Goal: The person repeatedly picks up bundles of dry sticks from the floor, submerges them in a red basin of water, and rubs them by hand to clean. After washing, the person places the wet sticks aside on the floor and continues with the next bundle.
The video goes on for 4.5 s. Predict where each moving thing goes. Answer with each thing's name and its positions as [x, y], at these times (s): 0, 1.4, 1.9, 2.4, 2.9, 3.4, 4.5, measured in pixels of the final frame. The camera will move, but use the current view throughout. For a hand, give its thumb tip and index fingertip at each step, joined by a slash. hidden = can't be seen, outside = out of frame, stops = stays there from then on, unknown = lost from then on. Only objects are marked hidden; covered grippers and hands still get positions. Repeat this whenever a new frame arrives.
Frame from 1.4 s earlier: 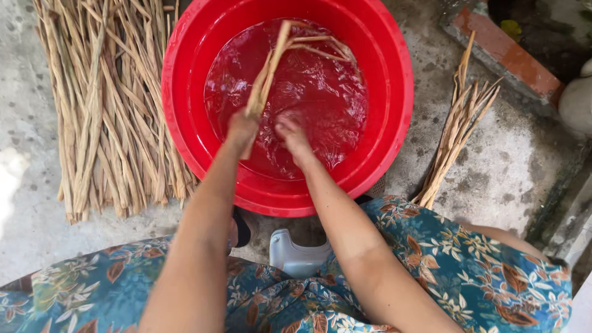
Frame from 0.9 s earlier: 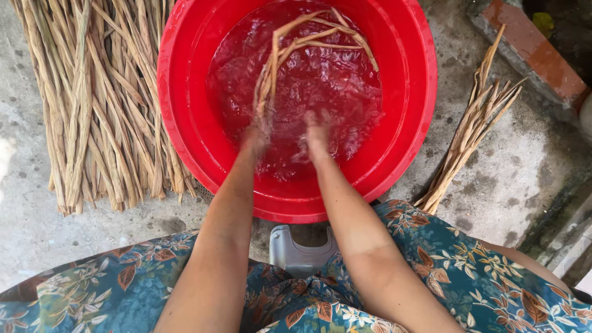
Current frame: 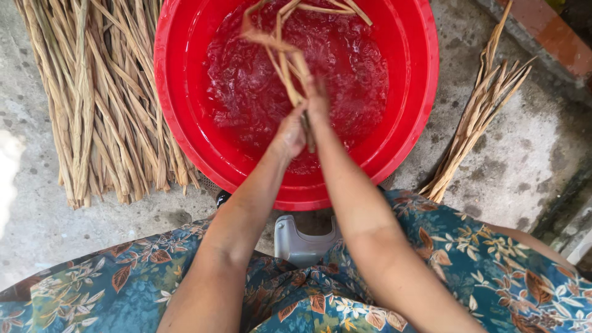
small bundle of tan sticks: [285, 56] [281, 46] [282, 57] [282, 59] [287, 59] [288, 56] [330, 22]
left hand: [302, 100]/[313, 103] [293, 94]/[306, 97] [287, 108]/[288, 105] [273, 112]/[279, 115] [305, 149]/[304, 151] [267, 119]/[263, 116] [193, 46]/[216, 62]
right hand: [313, 79]/[314, 75] [301, 92]/[294, 91] [339, 94]/[338, 94] [308, 110]/[303, 110] [278, 128]/[280, 130] [302, 130]/[305, 131] [388, 86]/[384, 83]

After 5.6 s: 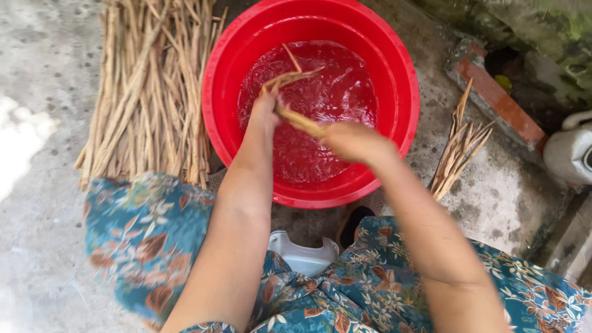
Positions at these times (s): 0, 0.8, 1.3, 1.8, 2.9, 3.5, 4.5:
small bundle of tan sticks: [289, 111] [397, 61] [533, 188] [432, 169] hidden hidden hidden
small bundle of tan sticks: hidden hidden hidden hidden hidden [140, 98] [15, 22]
left hand: [273, 91]/[280, 92] outside unknown
right hand: [325, 145]/[327, 146] [458, 107]/[468, 114] [544, 151]/[533, 149] [408, 210]/[419, 216] [380, 154]/[381, 131] [374, 144]/[370, 123] [406, 161]/[400, 139]

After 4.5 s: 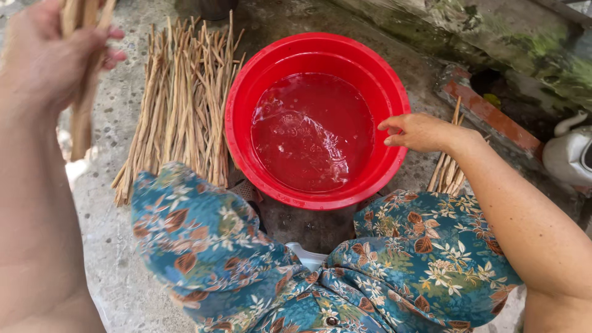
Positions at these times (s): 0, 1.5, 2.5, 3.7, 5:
small bundle of tan sticks: [88, 46] [282, 105] [282, 100] [303, 113] [321, 111]
left hand: [105, 32]/[101, 7] [297, 149]/[289, 160] [313, 179]/[312, 179] [285, 144]/[284, 137] [304, 119]/[286, 74]
right hand: [387, 143]/[381, 127] [315, 156]/[312, 161] [295, 160]/[301, 156] [292, 110]/[290, 112] [348, 80]/[339, 84]

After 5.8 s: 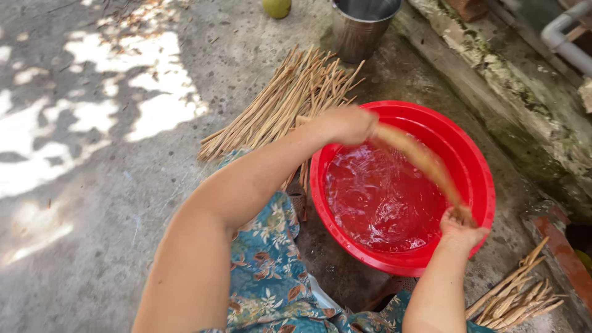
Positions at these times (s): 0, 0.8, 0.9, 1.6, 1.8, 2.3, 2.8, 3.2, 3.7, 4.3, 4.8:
small bundle of tan sticks: [407, 150] [406, 201] [407, 197] [427, 201] [410, 231] [418, 174] [408, 198] [398, 174] [424, 163] [411, 196] [385, 175]
left hand: [377, 135]/[371, 132] [385, 202]/[384, 200] [383, 190]/[380, 189] [389, 232]/[391, 224] [396, 226]/[393, 221] [394, 200]/[384, 199] [383, 186]/[380, 184] [376, 208]/[367, 204] [381, 170]/[371, 169] [376, 195]/[378, 187] [346, 204]/[342, 205]
right hand: [498, 220]/[465, 215] [450, 197]/[439, 191] [462, 209]/[445, 202] [422, 201]/[414, 197] [456, 222]/[448, 216] [406, 175]/[395, 172] [473, 224]/[444, 218] [389, 176]/[380, 174] [440, 194]/[410, 183] [439, 200]/[424, 192] [380, 217]/[381, 221]

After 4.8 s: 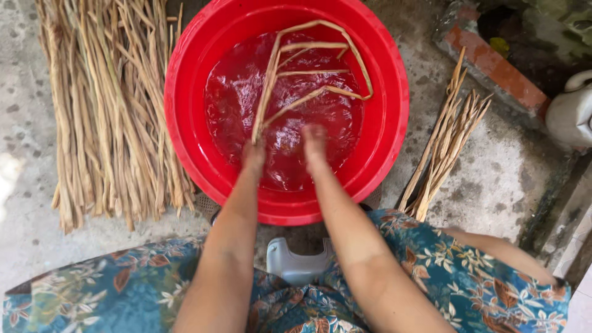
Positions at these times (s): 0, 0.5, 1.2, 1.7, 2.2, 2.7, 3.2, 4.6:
small bundle of tan sticks: [282, 69] [282, 89] [256, 75] [300, 104] [272, 102] [278, 109] [276, 110] [276, 101]
left hand: [264, 133]/[263, 136] [274, 133]/[276, 139] [266, 111]/[272, 111] [293, 166]/[291, 162] [255, 110]/[273, 113] [270, 104]/[290, 115] [288, 117]/[289, 118] [296, 151]/[295, 157]
right hand: [305, 125]/[310, 124] [298, 125]/[299, 126] [263, 129]/[259, 120] [299, 121]/[306, 119] [253, 126]/[266, 109] [283, 122]/[281, 118] [308, 116]/[298, 121] [297, 162]/[298, 163]

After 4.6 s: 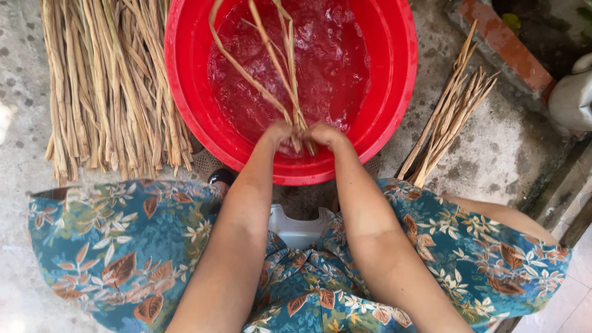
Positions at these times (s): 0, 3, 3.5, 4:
right hand: [300, 137]/[300, 138] [423, 181]/[423, 182] [536, 52]/[533, 30] [382, 107]/[383, 83]

